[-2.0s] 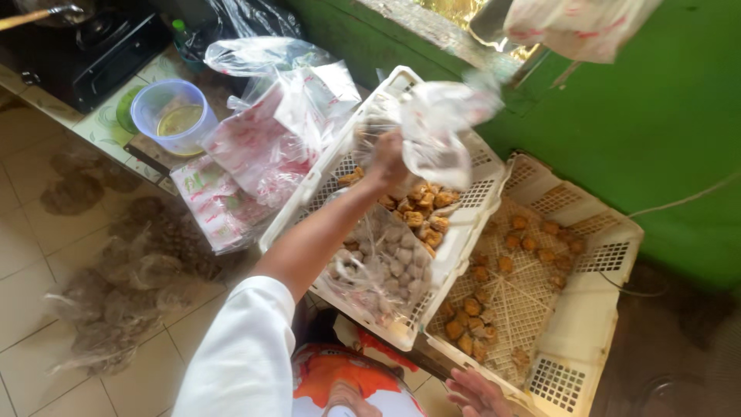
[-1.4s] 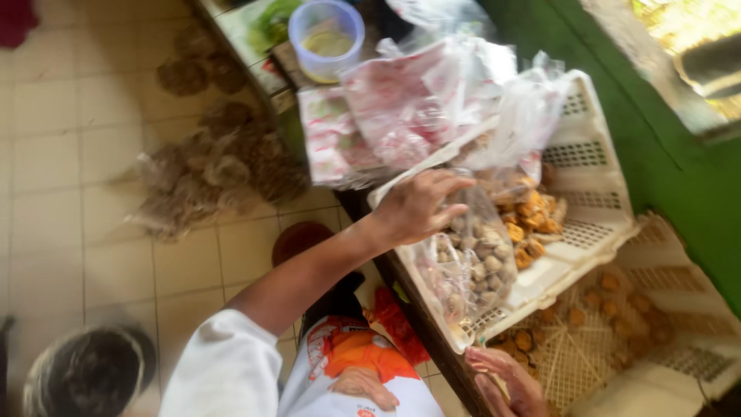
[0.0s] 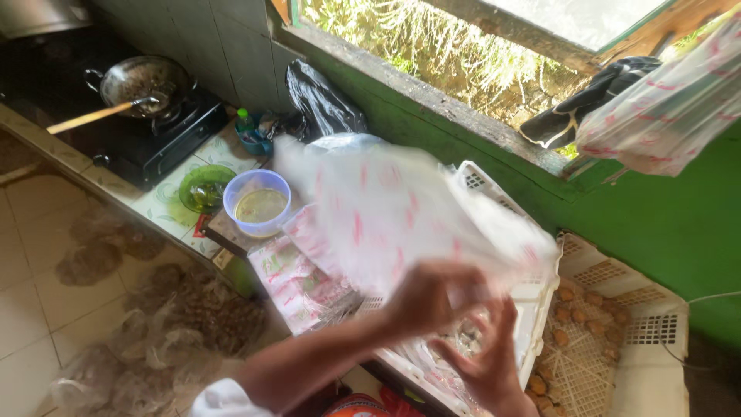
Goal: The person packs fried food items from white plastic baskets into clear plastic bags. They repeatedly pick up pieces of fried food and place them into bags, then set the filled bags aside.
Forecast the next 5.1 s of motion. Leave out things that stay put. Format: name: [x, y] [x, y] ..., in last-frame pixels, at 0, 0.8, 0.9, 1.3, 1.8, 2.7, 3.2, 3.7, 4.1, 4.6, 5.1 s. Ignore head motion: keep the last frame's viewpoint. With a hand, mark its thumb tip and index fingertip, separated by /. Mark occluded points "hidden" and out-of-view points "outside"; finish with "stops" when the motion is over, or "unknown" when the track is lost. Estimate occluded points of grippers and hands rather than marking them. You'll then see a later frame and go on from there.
clear plastic bag with red print: [405, 220] outside outside outside outside outside outside outside outside [548, 405] [537, 407]
left hand: [484, 295]/[478, 288] outside outside outside outside outside outside [503, 414]/[497, 401] [514, 415]/[514, 416] [534, 413]/outside [522, 392]/[516, 394]
right hand: [455, 351]/[457, 336] outside outside outside outside outside outside outside outside [543, 322]/[544, 327] outside/[621, 399]

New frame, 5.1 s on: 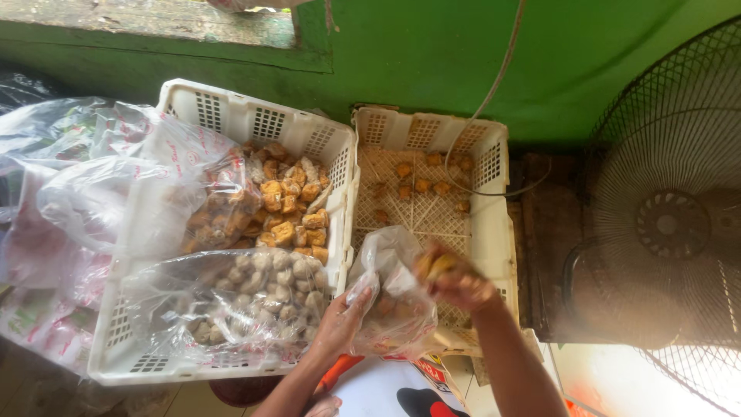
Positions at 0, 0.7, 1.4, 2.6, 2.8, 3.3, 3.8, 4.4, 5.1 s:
clear plastic bag with red print: [391, 295] [381, 292] [378, 289] [367, 287] [364, 287] [361, 284] [368, 288] [378, 293] [346, 297]
fried tofu piece: hidden hidden hidden hidden hidden [406, 317] [406, 317] [440, 241] hidden
left hand: [368, 292]/[374, 291] [329, 287]/[341, 276] [330, 284]/[342, 272] [324, 282]/[339, 272] [322, 282]/[333, 273] [324, 289]/[329, 282] [329, 283]/[336, 266] [331, 295]/[340, 280] [285, 271]/[291, 251]
right hand: [465, 276]/[433, 263] [423, 295]/[430, 288] [415, 294]/[416, 279] [407, 316]/[407, 303] [414, 312]/[415, 287] [413, 272]/[413, 268] [406, 278]/[395, 274] [425, 254]/[432, 240] [372, 322]/[367, 308]

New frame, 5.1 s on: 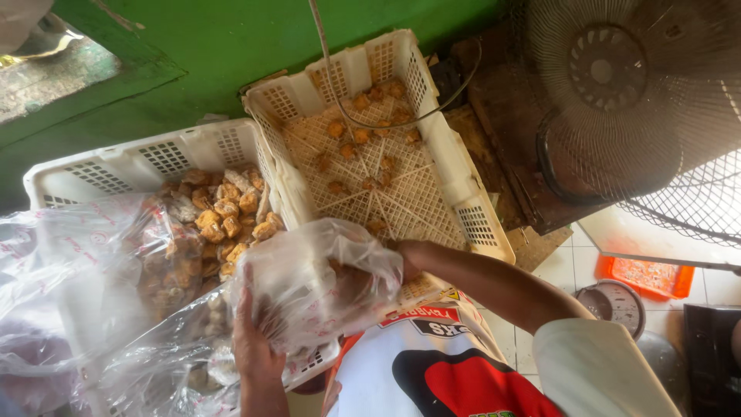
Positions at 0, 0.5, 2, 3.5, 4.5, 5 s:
clear plastic bag with red print: [324, 284] [344, 281] [355, 285] [314, 246] [399, 260] [389, 268]
left hand: [245, 292]/[251, 266] [296, 313]/[282, 281] [296, 305]/[312, 281] [248, 244]/[266, 206] [352, 254]/[365, 243] [356, 288]/[371, 269]
right hand: [374, 285]/[365, 274] [395, 265]/[381, 251] [401, 174]/[402, 160] [373, 228]/[372, 225] [424, 244]/[420, 212] [385, 183]/[376, 163]

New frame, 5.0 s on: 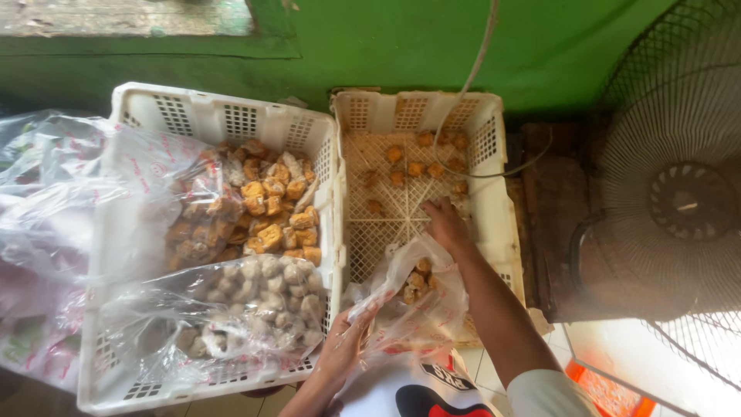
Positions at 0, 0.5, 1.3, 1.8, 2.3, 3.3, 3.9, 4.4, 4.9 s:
clear plastic bag with red print: [411, 301] [411, 299] [382, 315] [398, 294] [394, 302] [409, 295] stops
fried tofu piece: [433, 208] [407, 290] hidden hidden hidden hidden hidden hidden hidden
fried tofu piece: [375, 207] [375, 207] [368, 220] [384, 295] hidden hidden hidden hidden hidden
fried tofu piece: [460, 186] [460, 186] [460, 186] [460, 186] [460, 186] [456, 188] [427, 241] hidden hidden
fried tofu piece: [435, 170] [435, 170] [435, 170] [435, 170] [435, 170] [435, 170] [435, 170] [435, 175] [432, 190]
left hand: [375, 308]/[391, 296] [374, 293]/[391, 276] [369, 309]/[389, 299] [357, 295]/[372, 280] [358, 307]/[377, 293] [354, 302]/[368, 293] [360, 292]/[374, 280] [340, 306]/[355, 296] [351, 302]/[369, 290]
right hand: [421, 220]/[420, 199] [411, 309]/[403, 289] [365, 221]/[357, 210] [389, 299]/[384, 285] [392, 196]/[386, 175] [441, 199]/[451, 175] [430, 250]/[429, 234] [425, 185]/[433, 165] [414, 189]/[422, 181]

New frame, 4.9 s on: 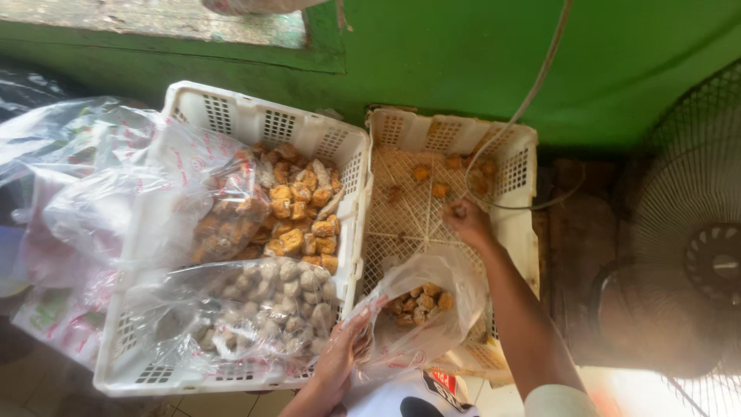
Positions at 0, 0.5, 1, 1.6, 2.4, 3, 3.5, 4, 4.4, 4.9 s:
clear plastic bag with red print: [419, 313] [409, 318] [408, 311] [408, 318] [402, 315] [408, 324] [416, 318] [416, 322] [418, 319] [406, 308]
fried tofu piece: [440, 190] [440, 190] [442, 196] [413, 302] hidden hidden hidden hidden hidden hidden
dark fried tofu piece: [395, 193] [395, 193] [395, 193] [395, 193] [415, 216] hidden hidden hidden hidden hidden
fried tofu piece: [479, 185] [479, 185] [479, 185] [479, 185] [479, 185] [482, 186] [483, 186] [429, 310] hidden hidden
left hand: [366, 314]/[385, 304] [363, 309]/[383, 297] [361, 317]/[378, 303] [368, 313]/[384, 302] [380, 321]/[397, 299] [366, 314]/[387, 295] [361, 325]/[378, 302] [372, 317]/[387, 322] [359, 320]/[375, 303] [360, 325]/[375, 311]
right hand: [440, 209]/[448, 201] [431, 249]/[426, 246] [431, 210]/[430, 187] [413, 312]/[402, 294] [403, 206]/[407, 202] [441, 289]/[438, 271] [460, 190]/[469, 170] [434, 319]/[423, 303] [456, 199]/[460, 181] [457, 174]/[471, 160]

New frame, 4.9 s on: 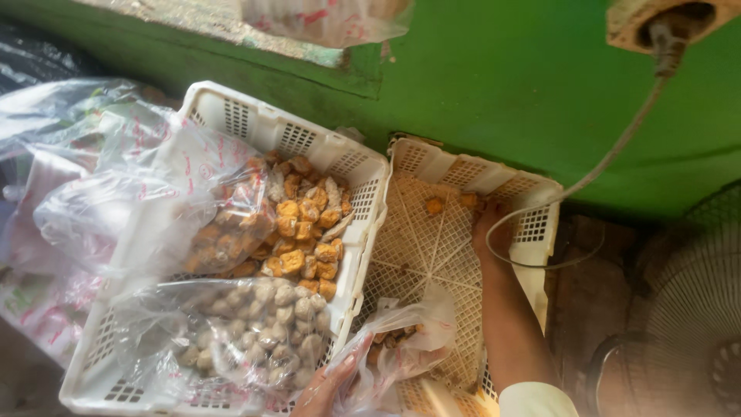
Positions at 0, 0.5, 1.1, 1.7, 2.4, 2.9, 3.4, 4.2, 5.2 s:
clear plastic bag with red print: [399, 345] [408, 365] [413, 356] [395, 341] [412, 358] [402, 359] [411, 363] [397, 356] [399, 374]
fried tofu piece: [489, 210] [425, 346] hidden hidden hidden hidden hidden hidden hidden
fried tofu piece: [469, 200] [469, 200] [452, 200] [447, 262] hidden hidden hidden hidden hidden
fried tofu piece: [435, 205] [435, 205] [435, 205] [435, 205] [435, 203] [433, 253] hidden hidden hidden
fried tofu piece: hidden [507, 214] [507, 214] [507, 214] [507, 214] [507, 214] [507, 214] [393, 364] hidden
left hand: [349, 358]/[367, 342] [364, 356]/[380, 335] [348, 356]/[365, 337] [361, 349]/[378, 333] [361, 368]/[378, 348] [363, 363]/[381, 341] [348, 357]/[367, 335] [359, 352]/[378, 329] [346, 366]/[367, 338]
right hand: [471, 209]/[487, 197] [417, 345]/[417, 335] [451, 224]/[453, 195] [445, 253]/[439, 247] [431, 214]/[440, 191] [440, 259]/[423, 245] [454, 236]/[460, 225] [394, 354]/[388, 342] [383, 361]/[380, 338]

